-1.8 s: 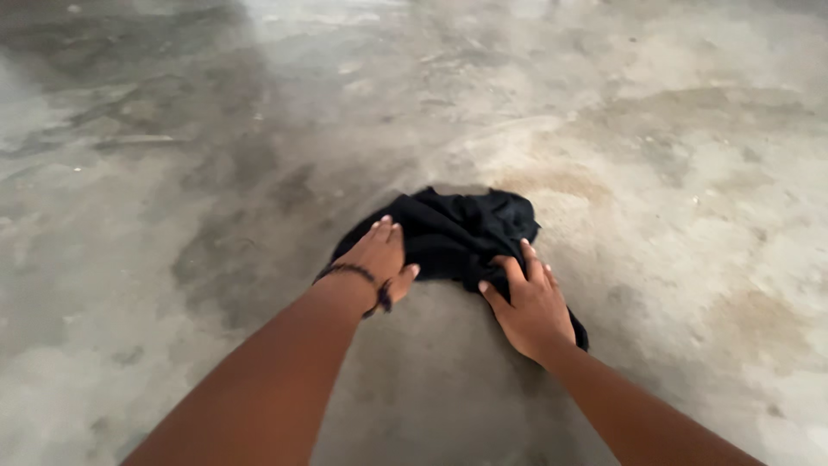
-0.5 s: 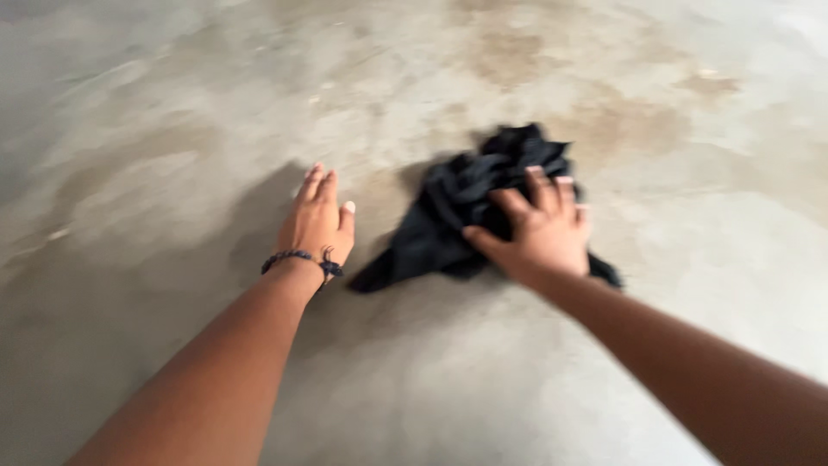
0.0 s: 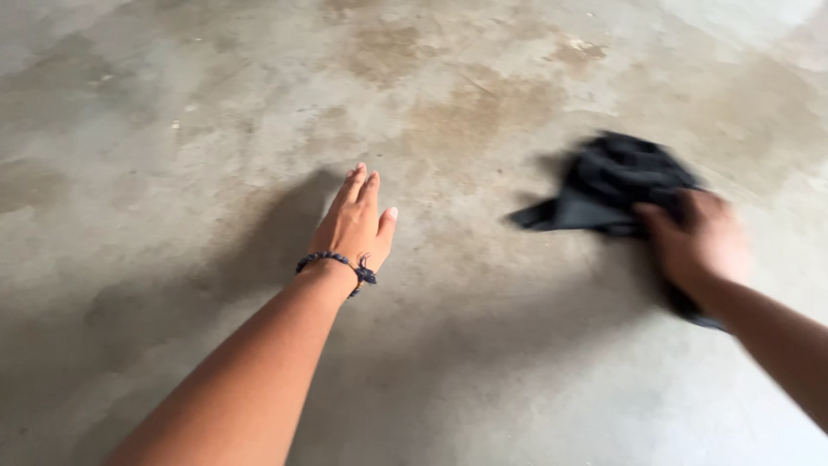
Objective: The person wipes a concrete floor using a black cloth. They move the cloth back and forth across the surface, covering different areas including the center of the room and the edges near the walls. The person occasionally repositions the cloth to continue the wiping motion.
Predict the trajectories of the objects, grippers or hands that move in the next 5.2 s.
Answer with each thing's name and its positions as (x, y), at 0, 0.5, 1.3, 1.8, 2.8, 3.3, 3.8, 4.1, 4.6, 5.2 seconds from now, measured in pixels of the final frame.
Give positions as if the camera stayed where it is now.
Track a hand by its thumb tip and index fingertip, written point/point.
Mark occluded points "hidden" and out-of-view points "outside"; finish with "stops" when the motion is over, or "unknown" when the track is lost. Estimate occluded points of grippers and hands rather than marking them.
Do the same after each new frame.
black cloth: (634, 201) (784, 240) (470, 278) (777, 285) (771, 298) (804, 256) outside (596, 162) (510, 220) (710, 289)
left hand: (389, 211)/(370, 175) (378, 241)/(358, 205) (404, 182)/(381, 160) (537, 229)/(504, 186) (546, 226)/(525, 183) (580, 225)/(562, 176) (501, 186)/(467, 146) (461, 186)/(425, 147) (411, 194)/(376, 161) (394, 203)/(357, 171)
right hand: (645, 208)/(683, 191) (754, 205)/(814, 202) (440, 366)/(429, 293) (748, 311)/(801, 280) (733, 331)/(774, 286) unknown

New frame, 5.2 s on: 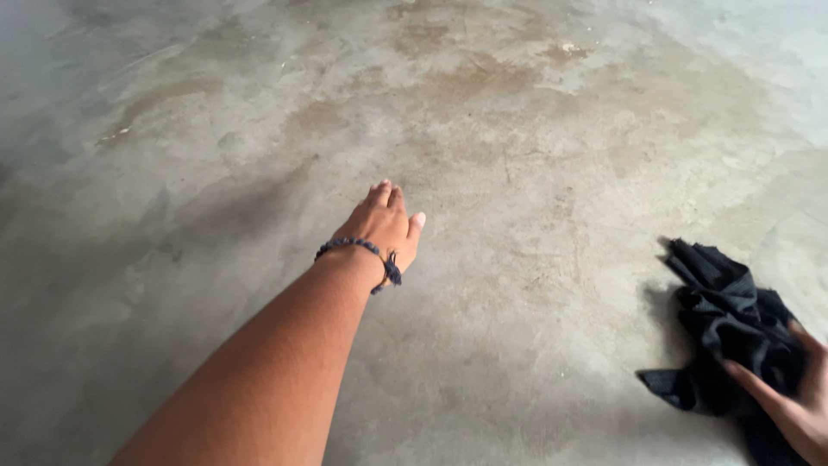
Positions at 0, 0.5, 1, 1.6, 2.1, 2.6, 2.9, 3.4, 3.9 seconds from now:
black cloth: (731, 339) (525, 271) (480, 274) (551, 279) (404, 286) (56, 381) (154, 302) (386, 224) (300, 268)
left hand: (418, 213)/(391, 185) (363, 219)/(336, 193) (266, 259)/(241, 234) (187, 251)/(175, 230) (71, 322)/(61, 302) (27, 334)/(11, 325) (102, 341)/(85, 329) (29, 420)/outside outside
right hand: (722, 356)/(775, 327) (471, 287)/(508, 241) (445, 288)/(471, 251) (514, 267)/(562, 248) (353, 278)/(398, 242) outside/(18, 374) (137, 317)/(160, 270) (372, 232)/(410, 200) (261, 301)/(291, 239)

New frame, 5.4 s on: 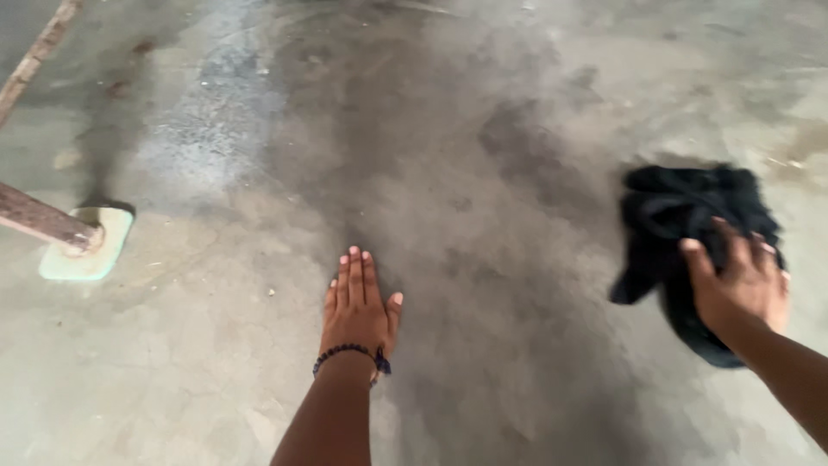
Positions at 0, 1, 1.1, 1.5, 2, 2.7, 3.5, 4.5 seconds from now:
black cloth: (695, 239) (530, 208) (515, 200) (349, 187) (455, 191) (507, 188) (567, 162) (606, 218)
left hand: (397, 293)/(363, 255) (375, 389)/(346, 336) (363, 369)/(331, 318) (348, 256)/(307, 223) (337, 228)/(301, 198) (354, 207)/(321, 178) (332, 167)/(305, 133) (445, 203)/(427, 168)
right hand: (685, 244)/(721, 217) (469, 225)/(507, 168) (451, 218)/(488, 157) (318, 261)/(312, 197) (468, 239)/(450, 185) (443, 231)/(465, 173) (548, 197)/(576, 143) (575, 251)/(614, 202)

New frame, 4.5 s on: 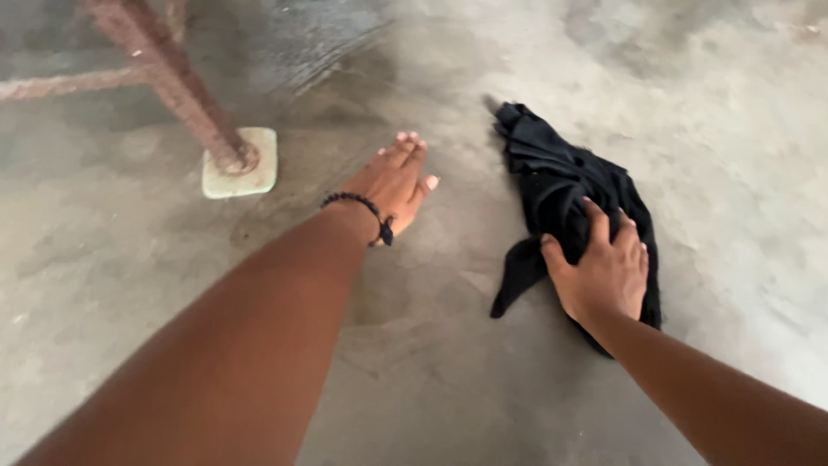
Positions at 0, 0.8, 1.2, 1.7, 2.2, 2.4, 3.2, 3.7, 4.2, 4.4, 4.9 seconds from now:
black cloth: (580, 214) outside outside outside outside outside outside (788, 364) (684, 321) (679, 322) (696, 346)
left hand: (430, 179)/(418, 145) (739, 283)/(718, 230) outside outside outside (814, 351)/(803, 305) (748, 386)/(711, 314) (578, 379)/(537, 306) (435, 333)/(403, 253) (401, 309)/(366, 233) (288, 329)/(262, 261)
right hand: (546, 242)/(590, 200) outside unknown

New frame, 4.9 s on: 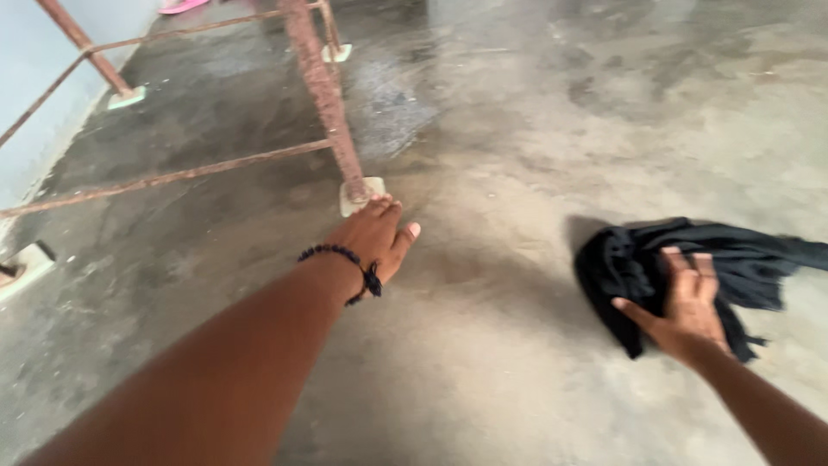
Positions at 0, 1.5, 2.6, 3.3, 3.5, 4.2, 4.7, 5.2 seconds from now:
black cloth: (673, 274) (465, 261) (545, 289) (433, 288) (408, 287) (185, 306) (354, 186) (264, 210)
left hand: (412, 229)/(392, 206) (317, 276)/(303, 254) (310, 292)/(295, 273) (205, 337)/(189, 313) (176, 318)/(167, 289) (129, 297)/(122, 282) (138, 318)/(135, 302) (156, 319)/(158, 298)
right hand: (622, 305)/(673, 248) (463, 287)/(492, 232) (468, 304)/(541, 265) (371, 319)/(411, 253) (354, 326)/(388, 258) (150, 367)/(159, 295) (330, 205)/(378, 167) (224, 245)/(252, 191)

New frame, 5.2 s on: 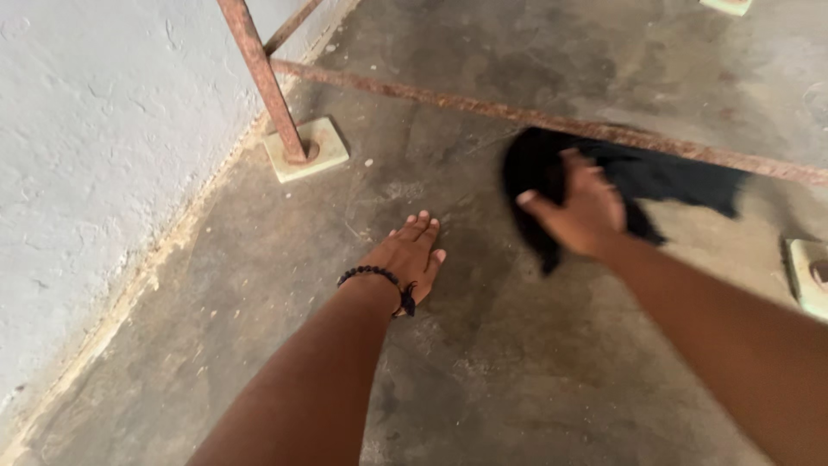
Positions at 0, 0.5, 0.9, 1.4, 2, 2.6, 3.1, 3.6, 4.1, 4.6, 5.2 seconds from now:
black cloth: (589, 184) (459, 202) (459, 161) (318, 184) (281, 194) (270, 206) (263, 245) (220, 284) (304, 259) (298, 269) (291, 277)
left hand: (437, 250)/(432, 221) (447, 213)/(432, 159) (458, 182)/(442, 143) (288, 189)/(271, 167) (246, 200)/(230, 168) (243, 216)/(227, 187) (241, 285)/(231, 254) (209, 321)/(185, 279) (360, 282)/(341, 249) (252, 264)/(243, 227) (179, 286)/(162, 259)
right hand: (526, 201)/(574, 151) (462, 218)/(452, 184) (550, 192)/(554, 167) (541, 192)/(547, 169) (541, 195)/(546, 171) (532, 215)/(537, 190) (527, 209)/(535, 184) (411, 263)/(438, 223) (382, 268)/(419, 229) (341, 286)/(371, 236) (209, 353)/(235, 304)

